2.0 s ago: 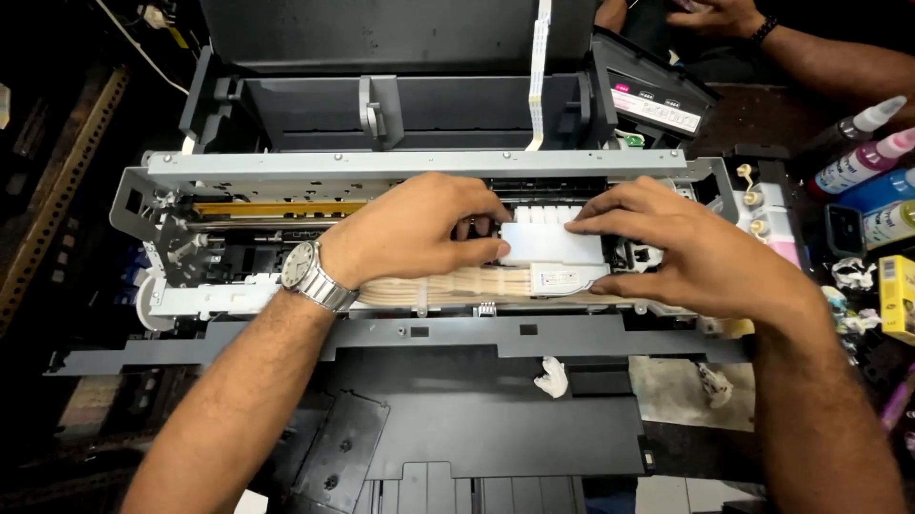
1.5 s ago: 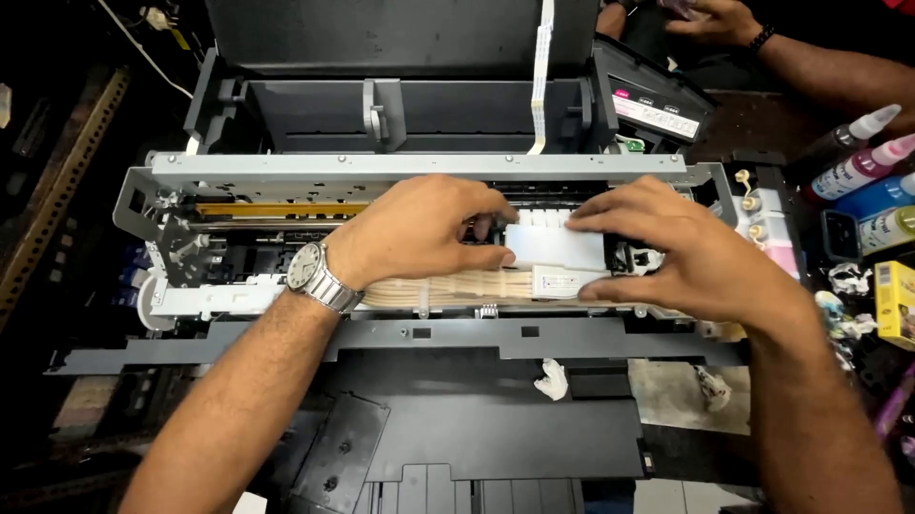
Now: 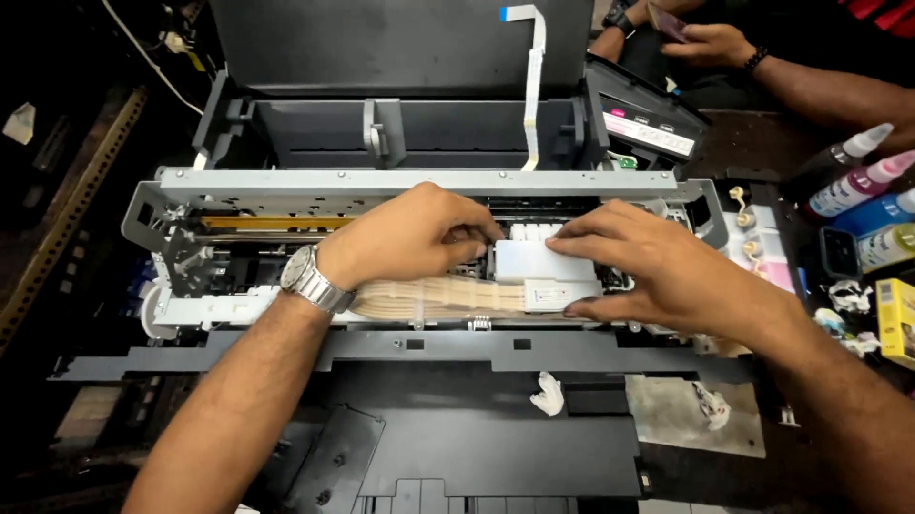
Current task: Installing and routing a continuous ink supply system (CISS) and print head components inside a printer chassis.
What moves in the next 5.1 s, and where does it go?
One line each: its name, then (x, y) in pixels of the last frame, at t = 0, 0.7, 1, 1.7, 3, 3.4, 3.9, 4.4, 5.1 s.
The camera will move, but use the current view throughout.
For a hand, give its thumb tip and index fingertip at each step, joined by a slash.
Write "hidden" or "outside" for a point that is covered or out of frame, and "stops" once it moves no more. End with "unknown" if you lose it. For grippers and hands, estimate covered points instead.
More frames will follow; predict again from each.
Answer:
beige ribbon of ink tubes: (443, 300) (443, 300) (443, 300) (443, 300) (388, 289) (385, 290) (369, 293) (373, 297) (407, 298)
left hand: (480, 249)/(500, 240) (506, 263)/(501, 244) (502, 244)/(494, 248) (504, 258)/(485, 253) (553, 313)/(533, 246) (553, 314)/(530, 249) (474, 272)/(477, 274) (533, 266)/(472, 268) (549, 313)/(560, 269)
right hand: (577, 318)/(548, 247) (583, 317)/(548, 249) (583, 314)/(547, 252) (597, 284)/(568, 265) (628, 282)/(623, 268) (584, 310)/(585, 257) (578, 308)/(579, 269) (598, 322)/(572, 266) outside

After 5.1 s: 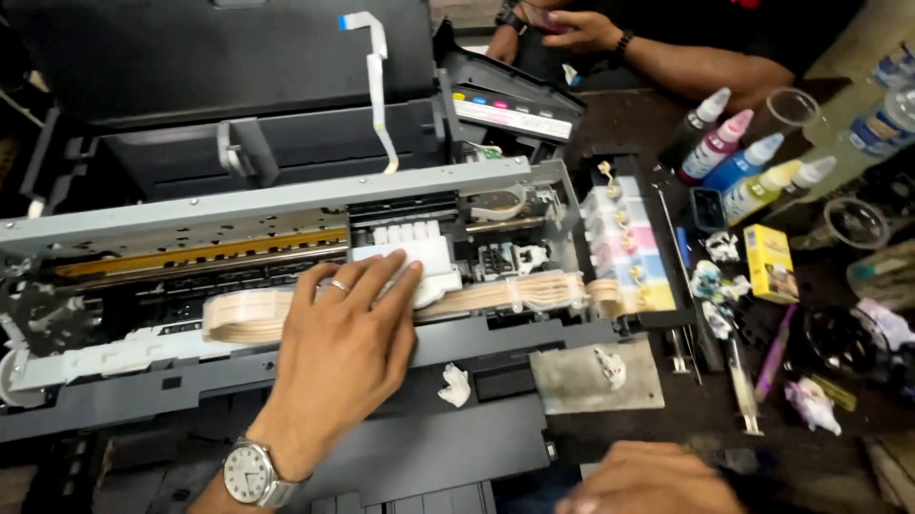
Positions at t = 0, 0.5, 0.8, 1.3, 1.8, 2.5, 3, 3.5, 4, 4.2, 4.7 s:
small yellow cardboard box: (771, 264) (771, 264) (771, 264) (771, 264) (771, 264) (771, 264) (771, 264) (771, 264) (775, 248) stops
crumpled ink-stained tissue wad: (718, 284) (718, 284) (718, 284) (718, 284) (720, 283) (724, 282) (735, 288) (743, 270) (754, 279) (744, 284) (744, 284)

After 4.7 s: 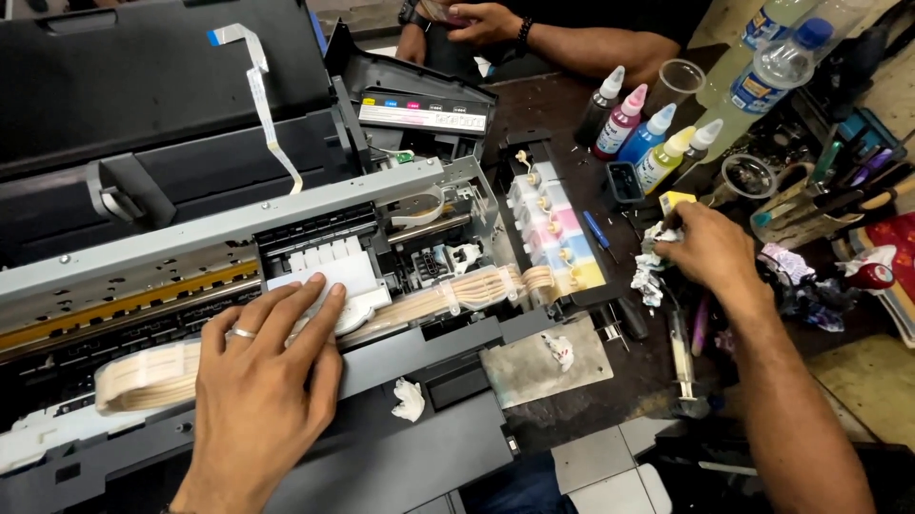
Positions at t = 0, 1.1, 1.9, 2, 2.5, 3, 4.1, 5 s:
print head carriage with white damper cover: (329, 280) (328, 289) (328, 287) (327, 286) (326, 291) (324, 289) (324, 291) (336, 302)
long screwdriver with black handle: (612, 278) (612, 278) (612, 278) (612, 278) (612, 278) (618, 276) (690, 140) (706, 124)
right hand: (653, 246)/(676, 226) (646, 227)/(647, 210) (663, 215)/(665, 203) (661, 224)/(661, 215) (607, 252)/(604, 242) (594, 250)/(606, 248) (687, 125)/(703, 131) (674, 90)/(677, 82)

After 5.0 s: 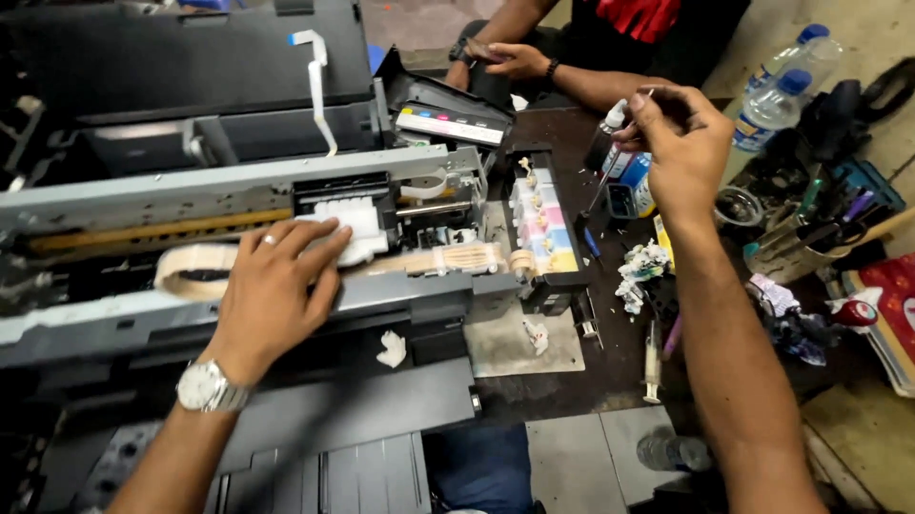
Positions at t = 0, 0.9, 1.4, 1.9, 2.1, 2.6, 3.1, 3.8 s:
long screwdriver with black handle: (650, 121) hidden hidden (475, 101) (461, 102) (442, 113) (384, 92) (392, 111)
left hand: (331, 268)/(350, 234) (329, 263)/(344, 233) (339, 257)/(342, 224) (340, 259)/(337, 217) (342, 257)/(339, 216) (337, 253)/(340, 213) stops

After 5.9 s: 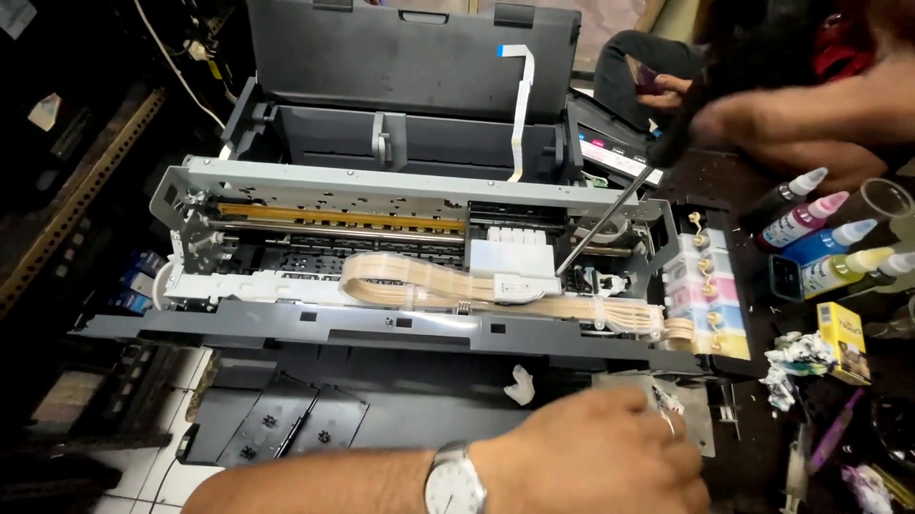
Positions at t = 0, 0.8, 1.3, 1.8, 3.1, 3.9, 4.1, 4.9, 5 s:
long screwdriver with black handle: hidden hidden (634, 158) (640, 160) (628, 153) (907, 363) (783, 429) (748, 406) (748, 406)

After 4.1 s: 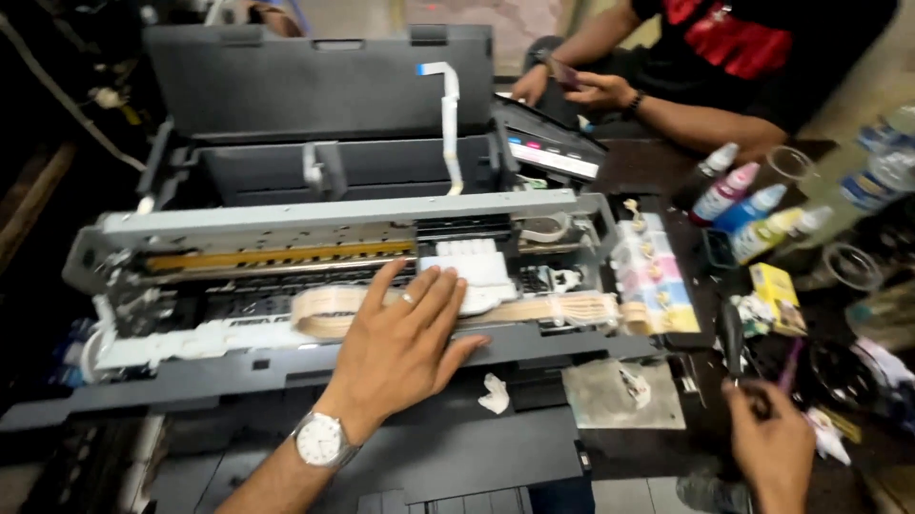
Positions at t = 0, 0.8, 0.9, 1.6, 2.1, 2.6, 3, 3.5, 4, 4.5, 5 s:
print head carriage with white damper cover: (467, 274) (467, 273) (467, 273) (467, 273) (442, 274) (240, 306) (112, 325) (120, 313) (130, 305) (174, 300) (424, 279)
long screwdriver with black handle: (738, 383) (706, 367) (706, 367) (706, 367) hidden hidden hidden hidden hidden hidden hidden
beige ribbon of ink tubes: (329, 310) (350, 315) (353, 315) (163, 352) stops
left hand: (489, 339)/(465, 282) (299, 334)/(313, 294) (297, 333)/(309, 293) (229, 433)/(209, 389) (244, 446)/(185, 398) (269, 448)/(198, 397) (272, 445)/(194, 402) (275, 446)/(196, 401) (277, 443)/(200, 398) (277, 444)/(207, 395) (281, 444)/(218, 394)
right hand: (732, 388)/(742, 387) (731, 372)/(747, 357) (759, 358)/(772, 344) (542, 292)/(537, 280) (513, 260)/(508, 254) (281, 280)/(294, 290) (110, 294)/(155, 305) (163, 274)/(153, 282) (194, 266)/(167, 279) (262, 266)/(218, 266) (487, 246)/(459, 243)

